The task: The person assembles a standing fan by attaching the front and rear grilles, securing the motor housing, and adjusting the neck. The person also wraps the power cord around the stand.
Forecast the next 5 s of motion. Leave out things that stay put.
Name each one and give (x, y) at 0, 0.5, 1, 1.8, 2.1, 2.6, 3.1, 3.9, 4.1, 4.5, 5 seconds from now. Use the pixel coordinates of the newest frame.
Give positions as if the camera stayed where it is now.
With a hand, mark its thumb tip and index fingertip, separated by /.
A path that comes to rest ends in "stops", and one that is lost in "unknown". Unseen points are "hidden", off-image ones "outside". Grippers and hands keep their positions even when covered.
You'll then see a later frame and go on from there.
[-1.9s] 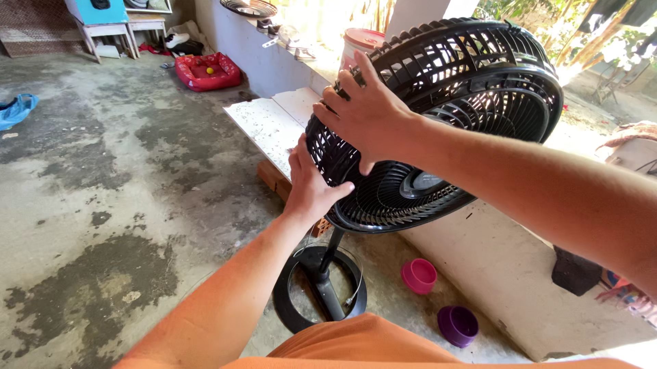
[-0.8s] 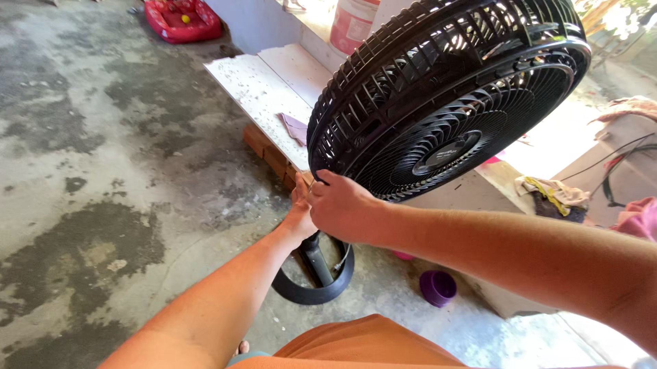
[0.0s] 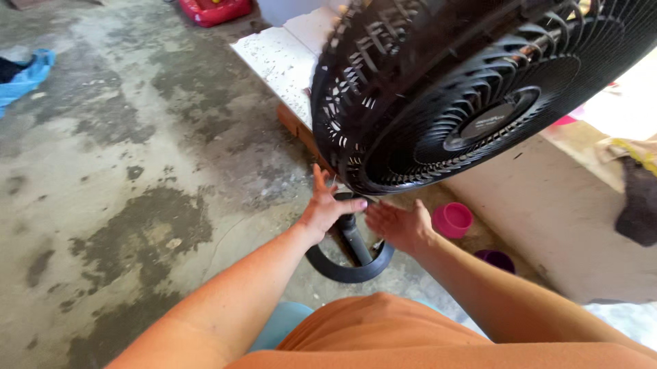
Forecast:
black standing fan: (472, 103) (477, 96) (485, 97) (469, 96) (478, 94) (469, 93) (417, 120) stops
left hand: (364, 203)/(314, 165) (370, 187)/(348, 159) (373, 192)/(345, 162) (369, 185)/(362, 157) (373, 189)/(362, 158) (378, 194)/(364, 161) (383, 213)/(363, 207) (505, 229)/(496, 217) (518, 221)/(508, 212) (557, 211)/(543, 204) (535, 196)/(528, 191)
right hand: (417, 197)/(377, 201) (424, 156)/(381, 131) (424, 156)/(382, 127) (437, 164)/(407, 134) (433, 157)/(389, 119) (438, 166)/(399, 147) (490, 178)/(456, 184) (565, 194)/(553, 194) (581, 183)/(570, 184) (587, 173)/(578, 174) (572, 158)/(563, 159)

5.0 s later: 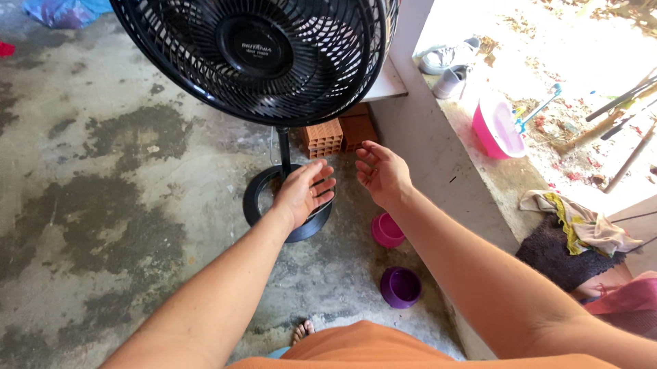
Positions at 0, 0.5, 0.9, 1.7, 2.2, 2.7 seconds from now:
black standing fan: (257, 56) (257, 56) (257, 56) (273, 74) (278, 75) (295, 58)
left hand: (316, 164)/(323, 162) (317, 143)/(323, 145) (302, 128)/(321, 136) (296, 128)/(310, 102) (277, 132)/(289, 102) (282, 136)/(294, 130)
right hand: (372, 145)/(367, 145) (372, 129)/(374, 125) (362, 103)/(381, 77) (351, 116)/(363, 86) (354, 110)/(354, 94) (355, 117)/(358, 94)

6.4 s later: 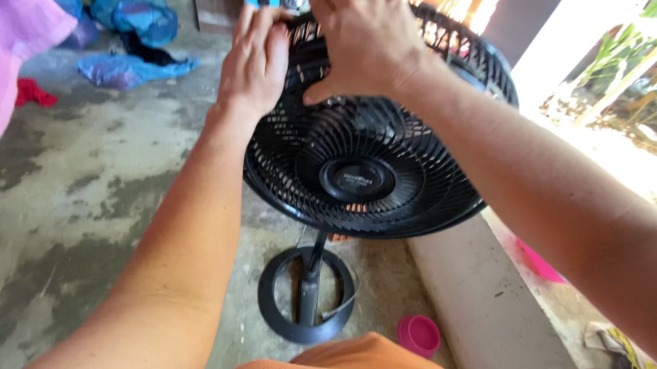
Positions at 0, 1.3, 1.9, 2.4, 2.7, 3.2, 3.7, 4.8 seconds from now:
black standing fan: (364, 159) (381, 148) (379, 145) (373, 145) (371, 148) (369, 151) (366, 146) (362, 152)
left hand: (279, 29)/(286, 20) (443, 4)/outside (439, 9)/outside (432, 4)/outside (450, 13)/outside (436, 2)/outside (450, 22)/outside (360, 6)/outside

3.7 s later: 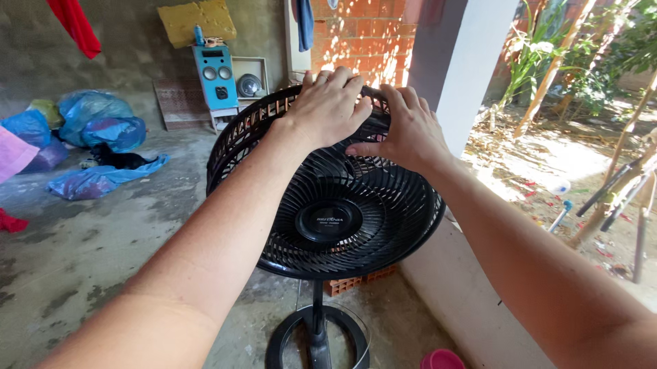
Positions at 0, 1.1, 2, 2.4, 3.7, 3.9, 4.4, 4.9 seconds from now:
black standing fan: (328, 203) (326, 209) (321, 211) (324, 213) (327, 210) (326, 207) (316, 210) (317, 209)
left hand: (363, 100)/(358, 76) (294, 104)/(292, 86) (292, 100)/(289, 86) (361, 102)/(363, 90) (405, 121)/(389, 115) (413, 126)/(401, 106) (429, 165)/(408, 151) (409, 160)/(404, 155)
right hand: (349, 159)/(383, 87) (314, 165)/(326, 79) (312, 163)/(330, 72) (371, 178)/(422, 114) (393, 190)/(428, 142) (399, 210)/(437, 161) (388, 213)/(420, 178) (385, 216)/(422, 179)

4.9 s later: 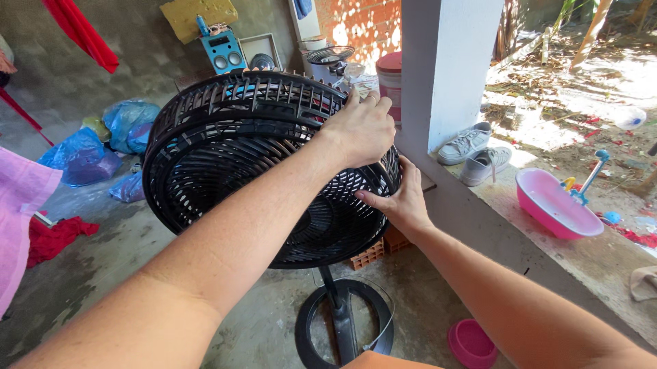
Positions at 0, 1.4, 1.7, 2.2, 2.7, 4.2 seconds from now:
black standing fan: (287, 195) (220, 224) (252, 211) (273, 204) (271, 209) (271, 209)
right hand: (358, 196)/(401, 152) (221, 175)/(214, 123) (155, 202)/(125, 145) (112, 213)/(113, 174) (111, 129)/(121, 121) (155, 158)/(89, 148)

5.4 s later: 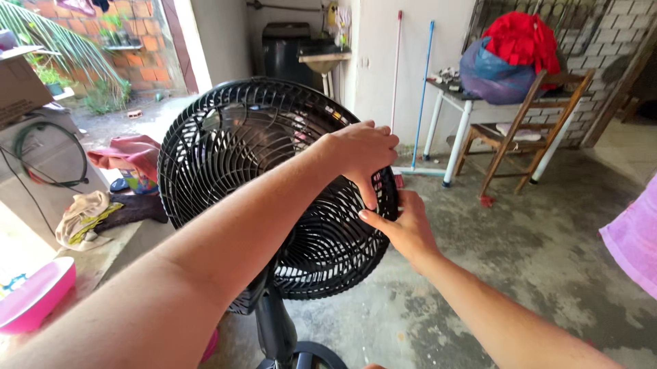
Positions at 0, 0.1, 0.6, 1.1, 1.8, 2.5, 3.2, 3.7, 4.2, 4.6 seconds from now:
black standing fan: (277, 210) (274, 211) (274, 211) (278, 207) (298, 209) (287, 226) (241, 220) (239, 218) stops
left hand: (365, 207)/(381, 160) (366, 204)/(390, 154) (368, 196)/(370, 150) (399, 192)/(388, 174) (419, 181)/(420, 166) (207, 91)/(189, 85) (223, 84)/(228, 82) (233, 80)/(232, 78) (234, 81)/(235, 81) (194, 93)/(197, 88)
right hand: (363, 214)/(394, 194) (360, 207)/(399, 177) (353, 202)/(385, 173) (355, 226)/(385, 202) (370, 239)/(406, 212) (327, 168)/(347, 131) (220, 138)/(257, 71) (227, 133)/(248, 83) (228, 133)/(251, 84) (229, 130)/(240, 69)

